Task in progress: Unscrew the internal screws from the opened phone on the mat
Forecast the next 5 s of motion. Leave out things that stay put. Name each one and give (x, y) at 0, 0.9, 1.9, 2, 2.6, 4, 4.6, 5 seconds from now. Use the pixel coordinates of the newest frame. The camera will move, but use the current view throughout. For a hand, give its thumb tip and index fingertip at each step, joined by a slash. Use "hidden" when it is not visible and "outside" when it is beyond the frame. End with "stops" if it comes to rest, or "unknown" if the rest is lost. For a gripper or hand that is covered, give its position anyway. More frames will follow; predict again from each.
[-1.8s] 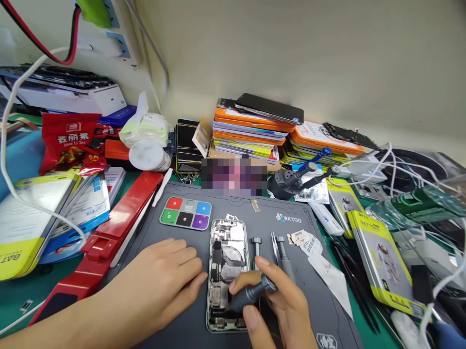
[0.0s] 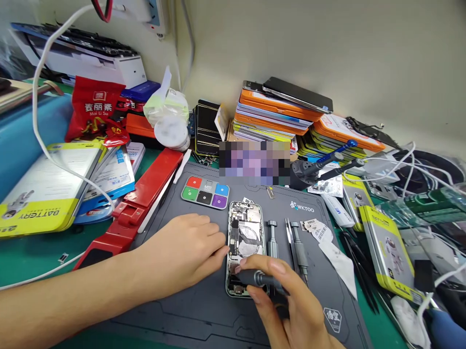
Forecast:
grey precision screwdriver: (256, 278) (258, 281) (261, 283) (259, 283) (246, 281) (275, 279) (268, 261) (259, 260)
left hand: (225, 245)/(210, 259) (227, 255)/(220, 267) (224, 248)/(213, 260) (225, 248)/(214, 260) (226, 248)/(216, 262) stops
right hand: (258, 289)/(268, 263) (258, 289)/(279, 265) (259, 287)/(270, 265) (260, 287)/(271, 266) (260, 289)/(254, 268) (265, 282)/(291, 260) (266, 270)/(284, 241) (255, 270)/(269, 245)

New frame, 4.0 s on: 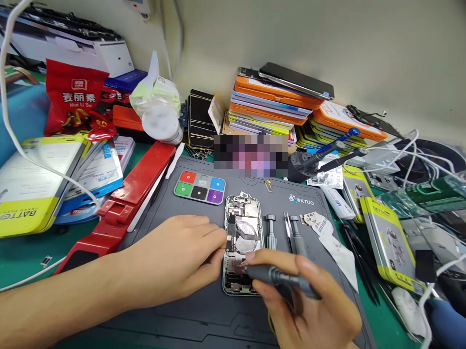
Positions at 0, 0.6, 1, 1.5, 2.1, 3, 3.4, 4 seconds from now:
grey precision screwdriver: (274, 275) (266, 256) (257, 255) (262, 256) (263, 255) (282, 239) (282, 294) (274, 293)
right hand: (264, 278)/(292, 256) (265, 265)/(284, 235) (254, 265)/(267, 240) (269, 274)/(276, 240) (257, 270)/(280, 238) (280, 245)/(302, 206) (276, 293)/(297, 262) (269, 300)/(284, 271)

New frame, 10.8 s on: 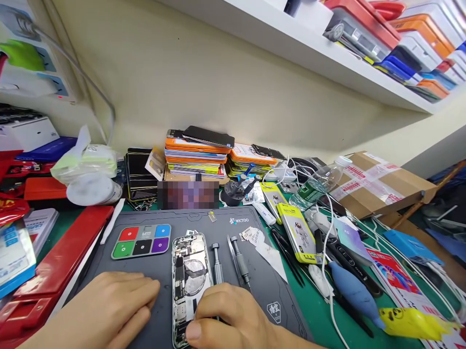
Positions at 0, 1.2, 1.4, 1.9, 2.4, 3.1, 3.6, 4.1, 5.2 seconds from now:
grey precision screwdriver: hidden hidden (191, 327) (197, 324) (197, 318) (188, 330) (178, 342) (179, 336) (187, 326)
left hand: (148, 297)/(141, 322) (143, 317)/(141, 330) (142, 320)/(134, 331) (144, 313)/(133, 326) (144, 309)/(129, 325) (144, 304)/(127, 325) (143, 305)/(135, 322) (143, 306)/(132, 324) (143, 304)/(128, 324)
right hand: outside/(185, 331) (196, 338)/(185, 320) (201, 340)/(187, 318) (204, 320)/(186, 303) (206, 317)/(189, 300) (201, 329)/(183, 310) outside outside/(174, 326) (203, 329)/(178, 301)

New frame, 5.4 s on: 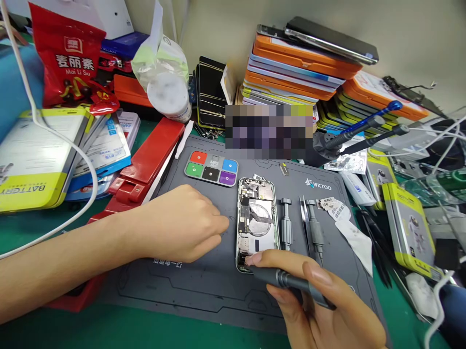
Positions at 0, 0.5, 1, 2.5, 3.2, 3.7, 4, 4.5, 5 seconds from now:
grey precision screwdriver: (282, 279) (312, 251) (314, 249) (303, 239) (299, 238) (308, 235) (318, 226) (294, 242) (281, 242)
left hand: (213, 226)/(201, 236) (238, 279)/(252, 266) (242, 244)/(250, 252) (244, 257)/(253, 257) (245, 263)/(255, 264) (247, 253)/(258, 249) (240, 224)/(243, 226) (237, 234)/(241, 239) (237, 236)/(240, 242)
right hand: (278, 279)/(304, 255) (300, 256)/(340, 220) (299, 250)/(351, 250) (306, 242)/(327, 230) (303, 236)/(316, 220) (318, 234)/(330, 215) (321, 232)/(361, 195) (279, 247)/(317, 230) (273, 250)/(305, 227)

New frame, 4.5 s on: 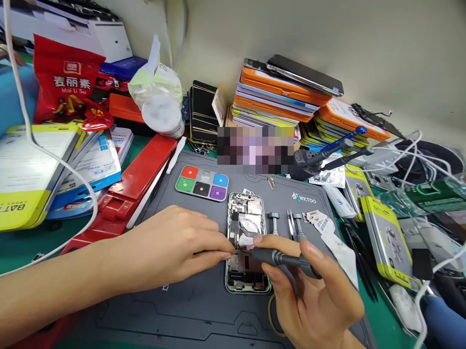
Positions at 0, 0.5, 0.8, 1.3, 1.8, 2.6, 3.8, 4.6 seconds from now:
grey precision screwdriver: (278, 258) (266, 258) (261, 258) (265, 260) (267, 259) (267, 256) (283, 286) (276, 291)
left hand: (226, 250)/(230, 255) (225, 253)/(229, 259) (226, 252)/(230, 260) (227, 252)/(232, 260) (228, 259)/(236, 264) (227, 254)/(236, 260) (226, 253)/(234, 256) (227, 253)/(233, 256)
right hand: (266, 263)/(295, 247) (260, 267)/(285, 244) (273, 274)/(281, 244) (272, 275)/(279, 246) (277, 272)/(284, 246) (276, 270)/(290, 244) (283, 295)/(304, 266) (276, 300)/(285, 276)

